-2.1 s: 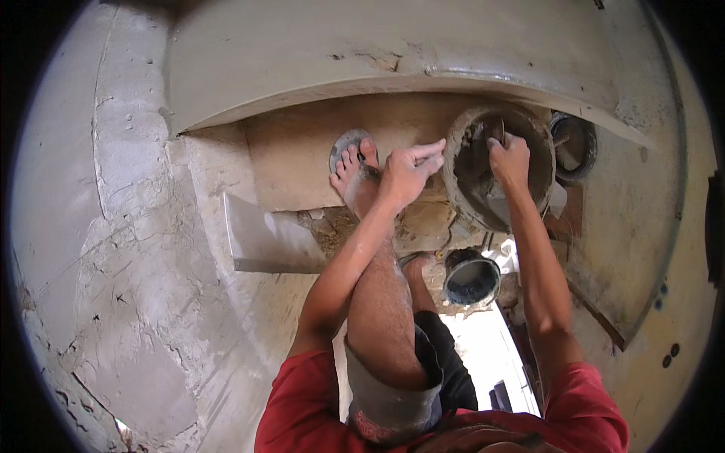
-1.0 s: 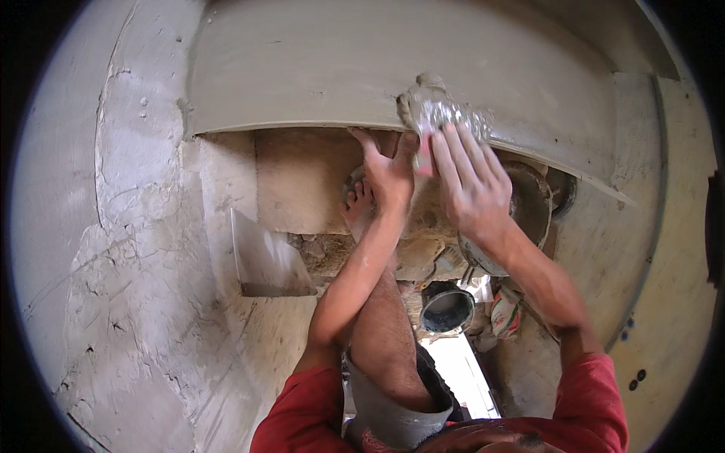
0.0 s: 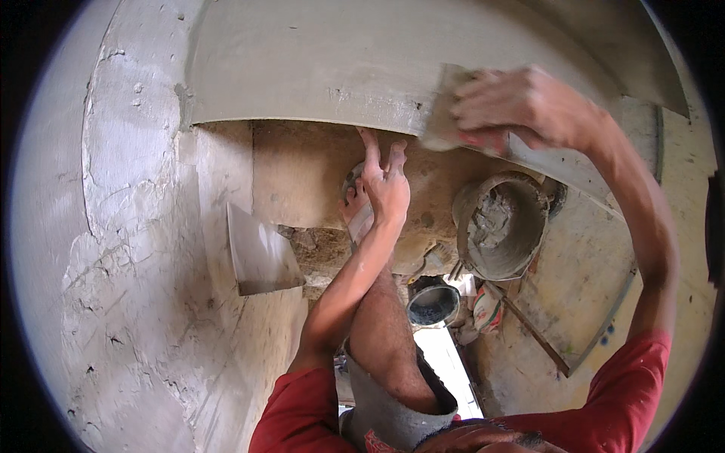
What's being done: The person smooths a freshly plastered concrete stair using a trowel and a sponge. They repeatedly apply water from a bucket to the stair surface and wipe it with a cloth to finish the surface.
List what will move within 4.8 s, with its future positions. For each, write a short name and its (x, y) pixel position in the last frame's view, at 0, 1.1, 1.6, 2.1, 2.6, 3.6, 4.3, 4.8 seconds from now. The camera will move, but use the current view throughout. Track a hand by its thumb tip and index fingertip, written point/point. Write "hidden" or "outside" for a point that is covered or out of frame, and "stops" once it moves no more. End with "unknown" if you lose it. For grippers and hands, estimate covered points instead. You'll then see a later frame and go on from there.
small red-handled trowel: (455, 110) (279, 74) (461, 124) (575, 189) (402, 181) (520, 147) (443, 29) (577, 183)
left hand: (397, 146)/(363, 126) (396, 145)/(347, 129) (410, 136)/(346, 126) (412, 133)/(348, 123) (382, 135)/(372, 125) (408, 132)/(338, 122) (443, 153)/(378, 129) (474, 159)/(438, 133)
right hand: (502, 134)/(470, 118) (342, 80)/(285, 78) (511, 144)/(478, 133) (579, 208)/(577, 180) (420, 212)/(399, 180) (553, 174)/(532, 160) (501, 35)/(468, 21) (588, 209)/(586, 184)

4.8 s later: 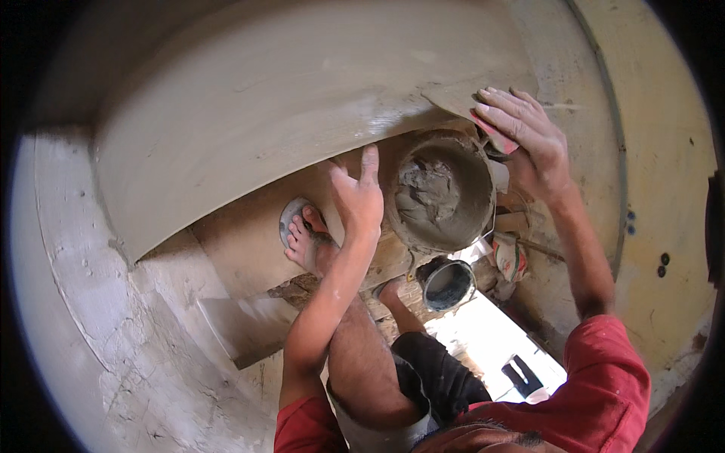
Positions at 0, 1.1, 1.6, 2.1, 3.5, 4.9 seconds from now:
small red-handled trowel: (473, 111) (320, 118) (501, 104) (494, 87) (333, 119) (522, 86)
left hand: (368, 151)/(328, 146) (369, 164)/(350, 149) (361, 153)/(355, 157) (362, 153)/(354, 151) (252, 195)/(253, 178) (285, 180)/(262, 168)
right hand: (506, 130)/(482, 106) (344, 166)/(347, 128) (487, 127)/(502, 105) (493, 101)/(500, 99) (343, 110)/(346, 109) (530, 92)/(528, 87)

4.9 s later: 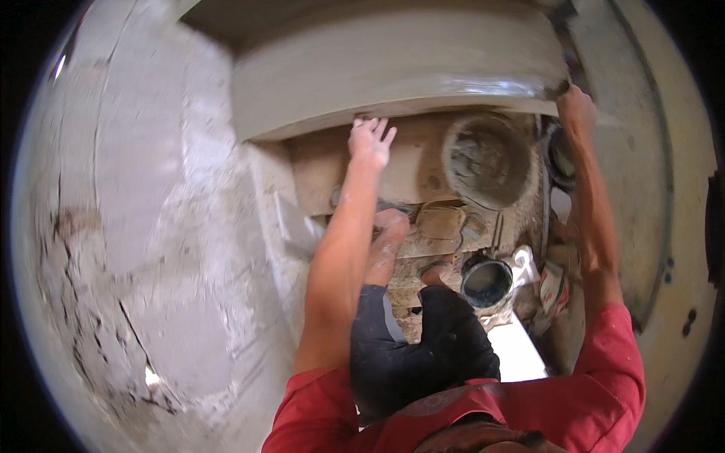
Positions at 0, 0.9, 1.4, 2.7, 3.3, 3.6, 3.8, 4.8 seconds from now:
small red-handled trowel: (561, 91) (238, 134) (267, 157) (560, 106) (550, 132) (529, 91) (462, 86) (513, 78)
left hand: (375, 122)/(359, 115) (300, 147)/(297, 133) (317, 134)/(313, 114) (329, 120)/(307, 127) (409, 107)/(382, 108) (406, 112)/(389, 113) (400, 115)/(391, 113) (349, 124)/(342, 120)
right hand: (566, 95)/(567, 93) (253, 133)/(256, 128) (284, 155)/(266, 151) (569, 118)/(551, 100) (556, 145)/(559, 128) (534, 97)/(534, 95) (469, 87)/(469, 88) (515, 79)/(518, 72)

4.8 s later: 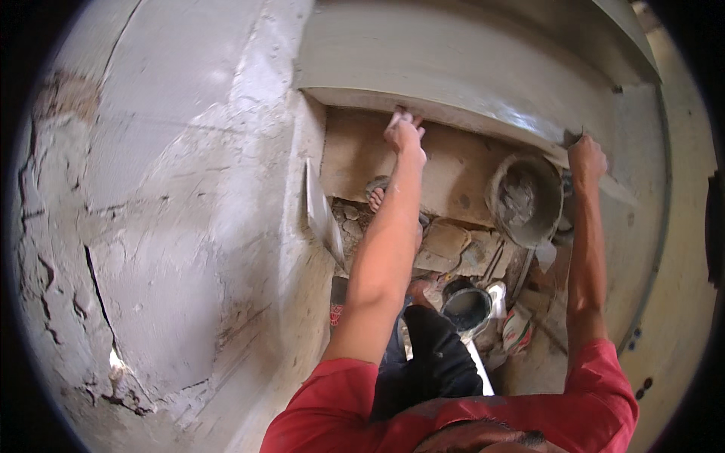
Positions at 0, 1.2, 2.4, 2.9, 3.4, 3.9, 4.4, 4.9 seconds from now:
small red-handled trowel: (575, 137) (319, 69) (506, 109) (617, 282) (572, 298) (517, 312) (541, 199) (541, 206)
left hand: (407, 115)/(398, 109) (380, 102)/(402, 108) (369, 105)/(391, 108) (385, 115)/(397, 127) (354, 311)/(358, 272) (369, 293)/(365, 265) (366, 303)/(361, 288) (346, 301)/(342, 290)
right hand: (579, 139)/(581, 134) (343, 65)/(319, 69) (526, 124)/(509, 113) (617, 284)/(616, 275) (449, 368)/(448, 370) (516, 315)/(520, 309) (541, 206)/(538, 203) (536, 234)/(527, 241)

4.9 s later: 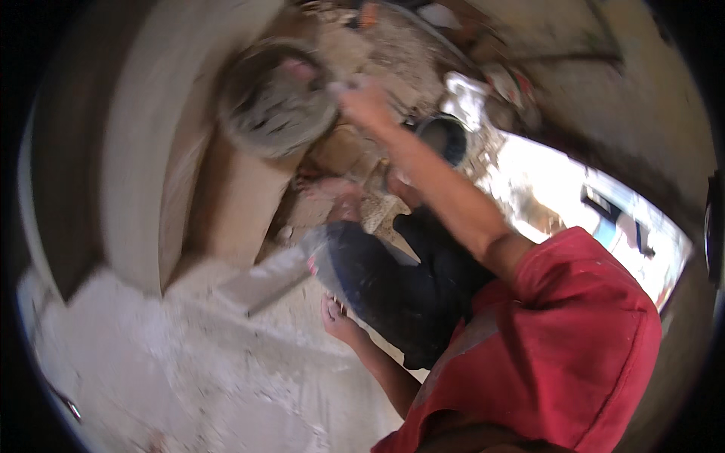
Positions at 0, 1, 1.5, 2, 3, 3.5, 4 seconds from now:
small red-handled trowel: (297, 70) (378, 146) (332, 149) stops
cement-coated mortar bucket: (278, 99) (384, 168) (342, 168) stops
wide yellow-handled brush: hidden hidden hidden hidden (437, 148) (463, 153) (434, 55)
left hand: (330, 302)/(325, 295) (312, 297)/(305, 290) (300, 300)/(293, 297) (277, 228)/(260, 229) (255, 230)/(242, 229) (273, 210)/(251, 218) (253, 206)/(229, 224)
right hand: (329, 87)/(343, 92) (358, 197)/(372, 187) (350, 199)/(351, 183) (386, 163)/(392, 164) (433, 150)/(436, 149) (462, 149)/(468, 145) (473, 46)/(454, 40)

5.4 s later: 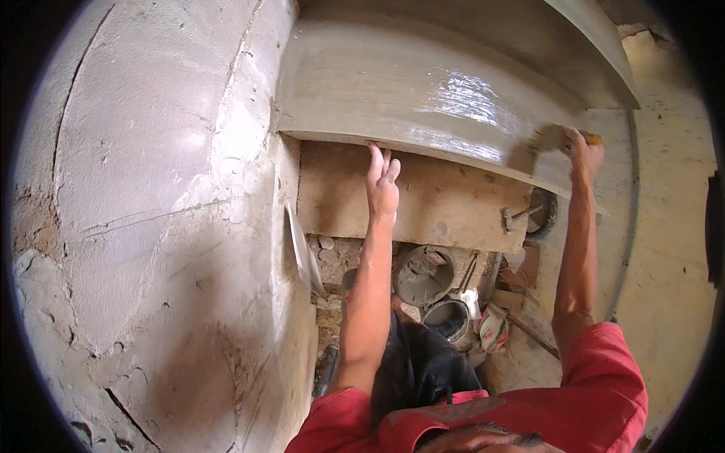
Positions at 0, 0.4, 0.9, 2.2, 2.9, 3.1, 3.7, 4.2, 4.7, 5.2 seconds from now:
wide yellow-handled brush: (563, 138) (440, 89) (530, 116) (427, 319) (590, 208) (558, 151) (603, 157) (559, 147) (493, 124) (602, 180)
left hand: (396, 162)/(371, 143) (414, 174)/(388, 149) (425, 176)/(399, 150) (415, 149)/(393, 122) (470, 176)/(456, 156) (465, 180)/(447, 154) (466, 184)/(451, 159) (460, 180)/(448, 159) (469, 188)/(456, 160) (473, 187)/(454, 166)
right hand: (557, 111)/(555, 110) (456, 88)/(458, 81) (561, 121)/(555, 114) (431, 316)/(431, 317) (583, 213)/(592, 205) (547, 140)/(545, 142) (591, 159)/(593, 155) (565, 137)/(558, 139) (502, 127)/(506, 120) (602, 163)/(605, 162)

